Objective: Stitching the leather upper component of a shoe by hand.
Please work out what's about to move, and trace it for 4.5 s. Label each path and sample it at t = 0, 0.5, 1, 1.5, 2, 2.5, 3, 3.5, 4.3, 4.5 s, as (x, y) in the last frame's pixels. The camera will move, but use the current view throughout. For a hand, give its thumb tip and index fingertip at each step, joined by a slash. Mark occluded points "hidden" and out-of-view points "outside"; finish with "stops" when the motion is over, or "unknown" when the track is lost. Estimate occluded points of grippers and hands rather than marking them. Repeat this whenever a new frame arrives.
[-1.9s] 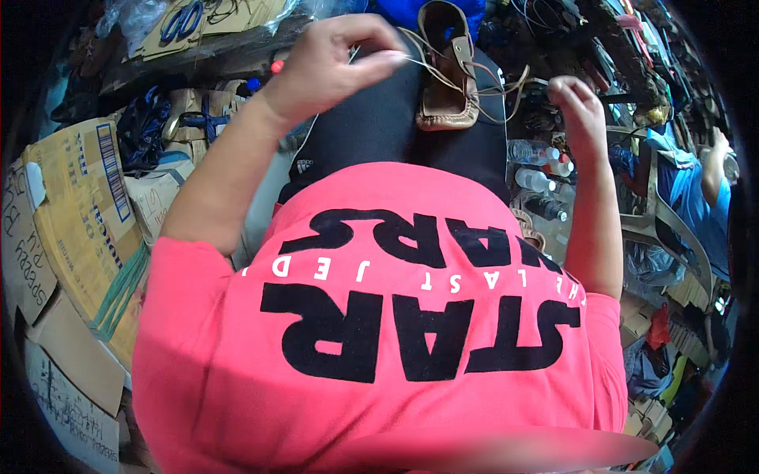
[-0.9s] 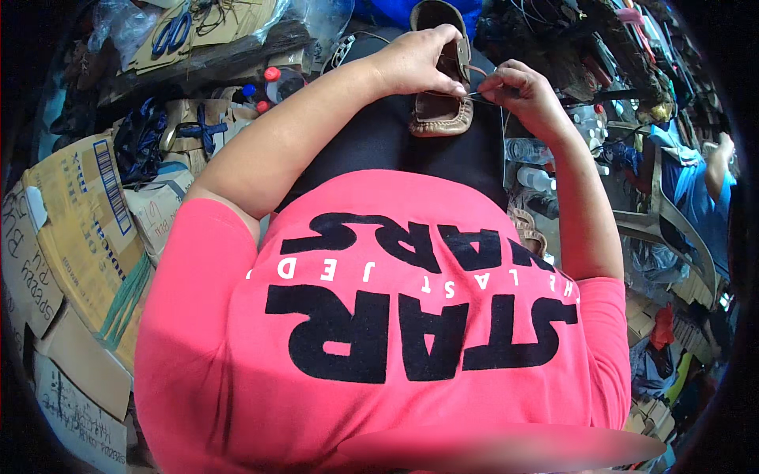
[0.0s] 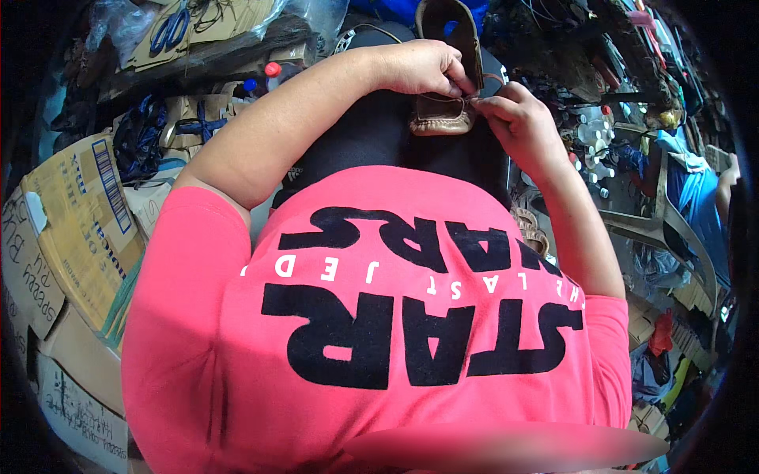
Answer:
tan stitching thread: (445, 101) (437, 90) (420, 87) (427, 78) (477, 97) (497, 119) (454, 87) stops
left hand: (452, 99)/(467, 96) (452, 89)/(464, 77) (363, 100)/(358, 95) (362, 0)/(354, 42) (463, 80)/(462, 46) (466, 88)/(465, 72) (467, 81)/(477, 77) stops
right hand: (493, 113)/(478, 104) (483, 104)/(471, 94) (595, 132)/(581, 117) (525, 135)/(524, 141) (490, 99)/(502, 90) (517, 140)/(526, 143) (509, 112)/(497, 99) (511, 107)/(499, 96) (492, 100)/(483, 91) (494, 104)/(487, 93)

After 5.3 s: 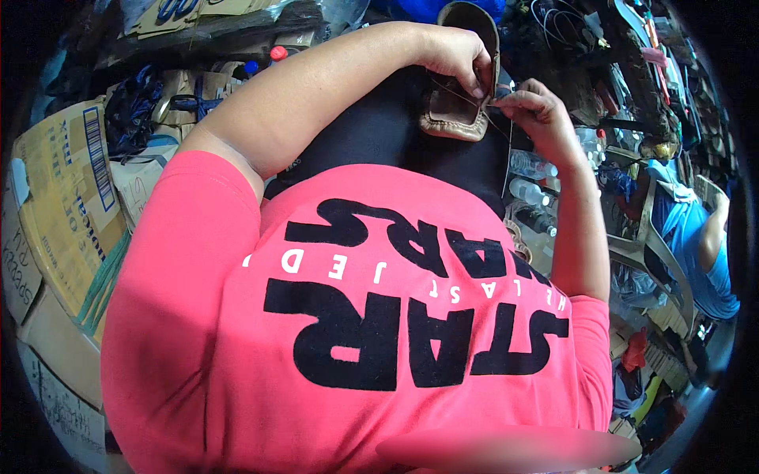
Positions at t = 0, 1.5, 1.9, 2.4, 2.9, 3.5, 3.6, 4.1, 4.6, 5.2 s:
tan stitching thread: (459, 96) (450, 67) (449, 69) (449, 66) (483, 108) (484, 110) (484, 110) (484, 113) (488, 117) (481, 121)
left hand: (473, 98)/(482, 91) (442, 92)/(456, 92) (443, 95)/(455, 93) (436, 95)/(451, 92) (441, 86)/(453, 89) (441, 87)/(456, 91) (439, 84)/(456, 92) (442, 85)/(460, 94) (438, 87)/(458, 92) (426, 88)/(444, 91)
right hand: (505, 110)/(496, 102) (503, 112)/(485, 101) (507, 118)/(483, 102) (494, 117)/(483, 100) (498, 117)/(483, 101) (497, 119)/(483, 101) (498, 118)/(483, 100) (495, 117)/(481, 100) (492, 115)/(480, 99) (489, 127)/(476, 108)

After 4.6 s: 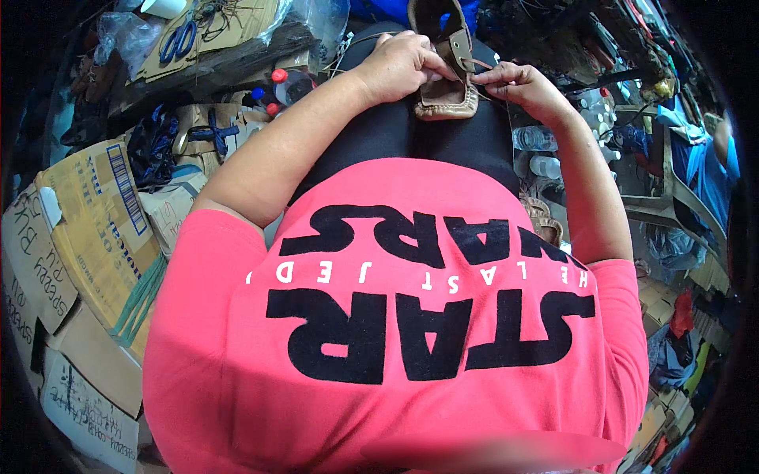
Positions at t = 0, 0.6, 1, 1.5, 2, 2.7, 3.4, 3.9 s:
tan stitching thread: (484, 95) (477, 100) (478, 97) (479, 99) (479, 99) (484, 101) (462, 89) (497, 87)
left hand: (430, 76)/(450, 76) (419, 80)/(436, 79) (428, 87)/(441, 84) (429, 87)/(443, 85) (435, 93)/(447, 88) (438, 85)/(447, 80) (436, 87)/(434, 81) (461, 92)/(460, 88)
right hand: (488, 92)/(473, 80) (486, 103)/(471, 88) (487, 99)/(473, 86) (487, 100)/(472, 87) (486, 101)/(473, 88) (487, 96)/(473, 83) (487, 92)/(489, 87) (519, 74)/(523, 70)

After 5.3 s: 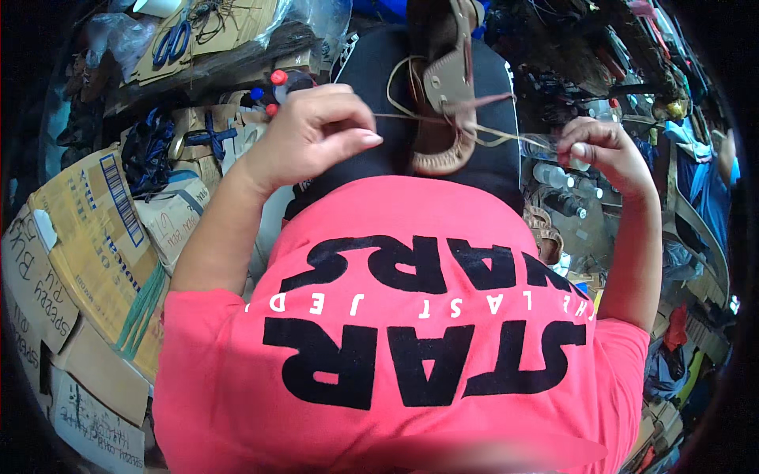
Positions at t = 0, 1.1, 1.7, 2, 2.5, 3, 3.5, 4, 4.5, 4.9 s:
tan stitching thread: (421, 117) (410, 99) (446, 105) (451, 102) (447, 104) (429, 111) (430, 99) (419, 84) (418, 84) (410, 91)
left hand: (367, 133)/(364, 126) (234, 115)/(226, 111) (468, 96)/(471, 75) (474, 99)/(480, 87) (474, 96)/(484, 86) (460, 105)/(474, 103) (464, 84)/(470, 75) (353, 78)/(359, 62) (317, 16)/(327, 37) (196, 79)/(207, 72)
right hand: (571, 143)/(561, 137) (652, 158)/(646, 148) (505, 105)/(499, 98) (509, 107)/(503, 100) (506, 114)/(498, 103) (509, 113)/(495, 104) (489, 102)/(480, 96) (613, 125)/(597, 109) (528, 132)/(536, 141) (558, 119)/(534, 117)

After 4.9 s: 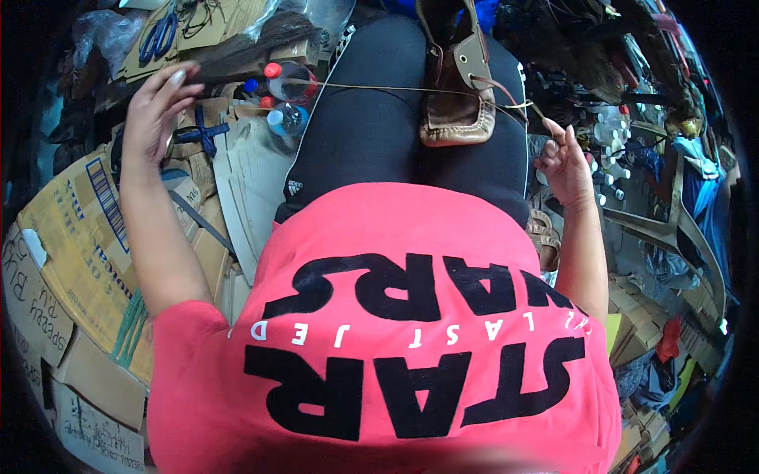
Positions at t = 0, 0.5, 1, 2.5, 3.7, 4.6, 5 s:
brown leather shoe upper: (458, 73) (461, 69) (467, 70) (477, 83) (485, 80) (475, 79) (464, 73)
tan stitching thread: (415, 90) (439, 90) (451, 93) (458, 92) (467, 89) (461, 90) (469, 96)
left hand: (184, 73)/(196, 64) (475, 68)/(463, 31) (483, 86)/(486, 74) (495, 91)/(509, 91) (502, 94)/(510, 89) (493, 98)/(506, 90) (440, 82)/(446, 52)
right hand: (570, 128)/(544, 123) (564, 126)/(559, 117) (498, 123)/(513, 126) (533, 121)/(523, 108) (539, 113)/(530, 103) (520, 113)/(517, 103) (504, 109)/(502, 97)

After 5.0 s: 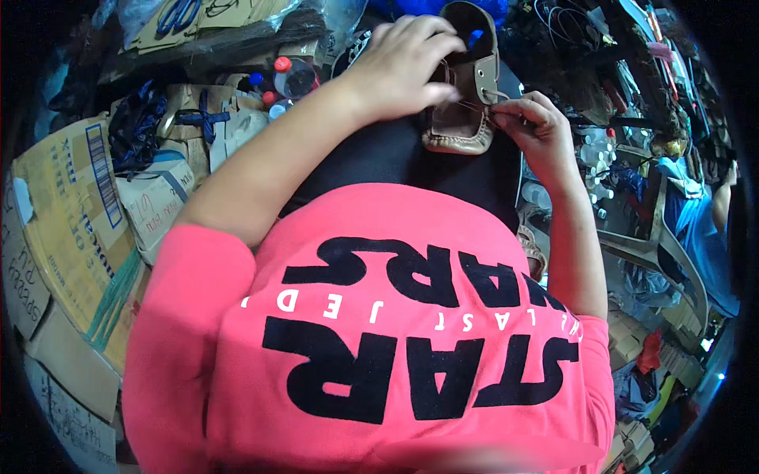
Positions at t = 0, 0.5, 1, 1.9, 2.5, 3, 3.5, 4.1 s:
tan stitching thread: (468, 105) (445, 90) (423, 76) (468, 104) (491, 119) (370, 46) (499, 128) (496, 120)
right hand: (500, 120)/(499, 108) (508, 119)/(495, 106) (505, 123)/(495, 108) (507, 114)/(491, 107) (506, 119)/(488, 104) (494, 113)/(487, 96) (488, 113)/(494, 116) (499, 144)/(509, 136)

